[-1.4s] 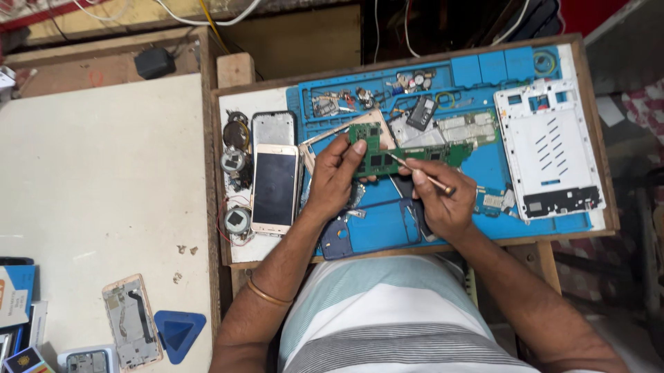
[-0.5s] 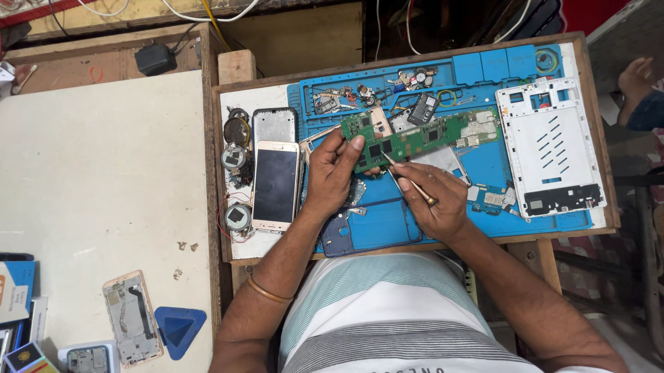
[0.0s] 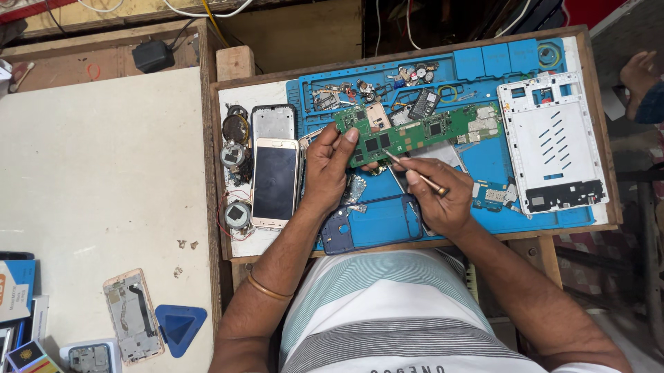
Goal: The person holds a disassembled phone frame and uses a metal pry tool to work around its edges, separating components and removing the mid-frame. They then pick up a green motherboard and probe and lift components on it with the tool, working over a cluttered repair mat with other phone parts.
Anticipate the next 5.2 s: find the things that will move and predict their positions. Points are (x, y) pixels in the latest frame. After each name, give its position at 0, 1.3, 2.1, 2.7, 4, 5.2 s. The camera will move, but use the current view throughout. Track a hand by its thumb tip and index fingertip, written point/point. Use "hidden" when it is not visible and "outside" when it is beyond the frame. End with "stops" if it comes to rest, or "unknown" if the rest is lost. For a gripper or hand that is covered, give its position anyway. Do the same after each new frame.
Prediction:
long green motherboard: (400, 136) (409, 136) (422, 141) (425, 142) (374, 143) (378, 146)
thin metal pry tool: (415, 172) (413, 175) (427, 169) (432, 163) (439, 138) (446, 141)
left hand: (352, 132)/(366, 129) (360, 138)/(374, 131) (381, 159)/(392, 143) (383, 157)/(393, 144) (303, 115)/(339, 113) (304, 122)/(358, 109)
right hand: (410, 173)/(404, 159) (407, 176)/(401, 162) (424, 166)/(416, 159) (432, 161)/(423, 154) (404, 174)/(419, 140) (406, 180)/(424, 147)

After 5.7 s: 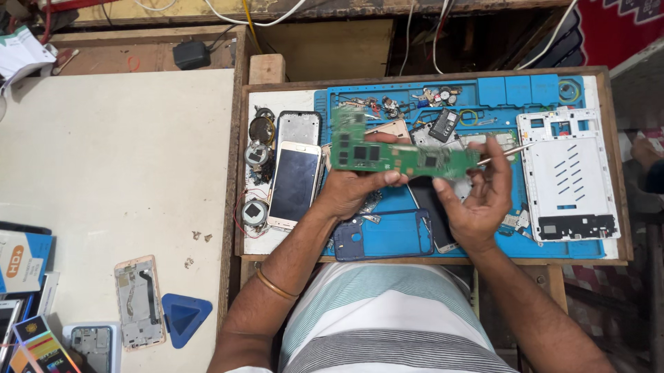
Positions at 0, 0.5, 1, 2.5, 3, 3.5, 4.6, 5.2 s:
long green motherboard: (403, 159) (379, 144) (385, 156) (384, 155) (392, 163) (393, 169) (382, 160) (387, 165)
thin metal pry tool: (500, 155) (454, 180) (454, 182) (443, 187) (442, 184) (466, 174) (447, 185) (444, 186)
left hand: (395, 174)/(395, 138) (391, 163)/(375, 131) (391, 176)/(380, 144) (393, 176)/(379, 146) (398, 182)/(389, 154) (398, 186)/(392, 162) (393, 179)/(376, 148) (397, 185)/(382, 154)
right hand: (440, 184)/(488, 145) (433, 190)/(441, 170) (452, 183)/(446, 167) (436, 184)/(432, 170) (436, 183)/(433, 169) (469, 168)/(453, 164) (443, 180)/(435, 172) (434, 183)/(431, 174)

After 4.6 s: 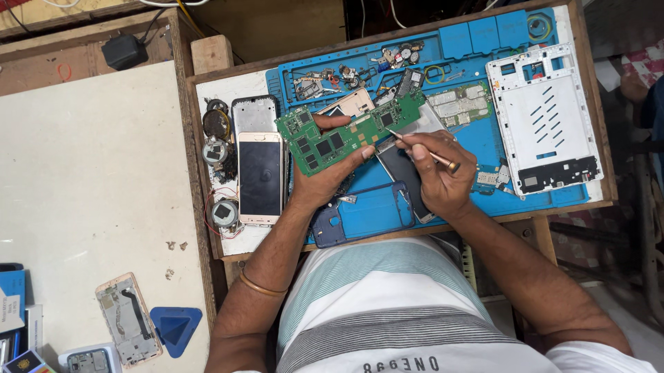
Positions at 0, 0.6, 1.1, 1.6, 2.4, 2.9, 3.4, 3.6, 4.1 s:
long green motherboard: (354, 134) (359, 138) (361, 139) (363, 141) (351, 134) (354, 135) (356, 137) (358, 139) (369, 146)
thin metal pry tool: (423, 149) (419, 151) (418, 152) (437, 138) (431, 143) (425, 149) (420, 152) (418, 152) (436, 139)
left hand: (368, 152)/(345, 122) (373, 158)/(352, 127) (373, 160)/(356, 131) (372, 161)/(358, 133) (365, 152)/(344, 122) (367, 154)/(345, 124) (369, 157)/(348, 127) (371, 161)/(354, 131) (376, 166)/(365, 137)
right hand: (418, 145)/(410, 137) (409, 149)/(404, 141) (410, 150)/(405, 140) (435, 134)/(423, 128) (426, 140)/(415, 133) (413, 146)/(406, 138) (407, 151)/(403, 141) (409, 149)/(404, 141) (434, 135)/(424, 132)

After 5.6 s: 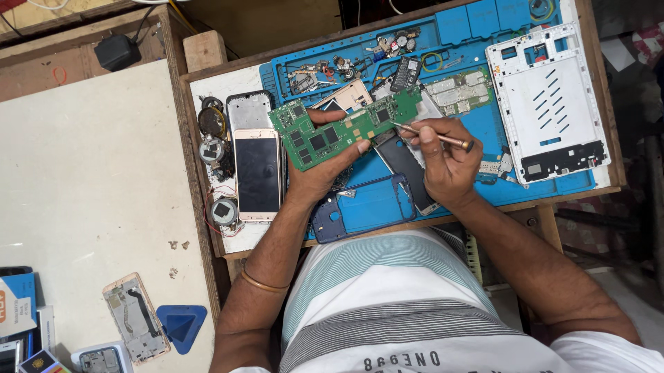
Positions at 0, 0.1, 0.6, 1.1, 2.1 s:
left hand: (363, 146)/(340, 117) (364, 146)/(341, 117) (367, 151)/(346, 121) (371, 153)/(353, 124) (357, 146)/(336, 116)

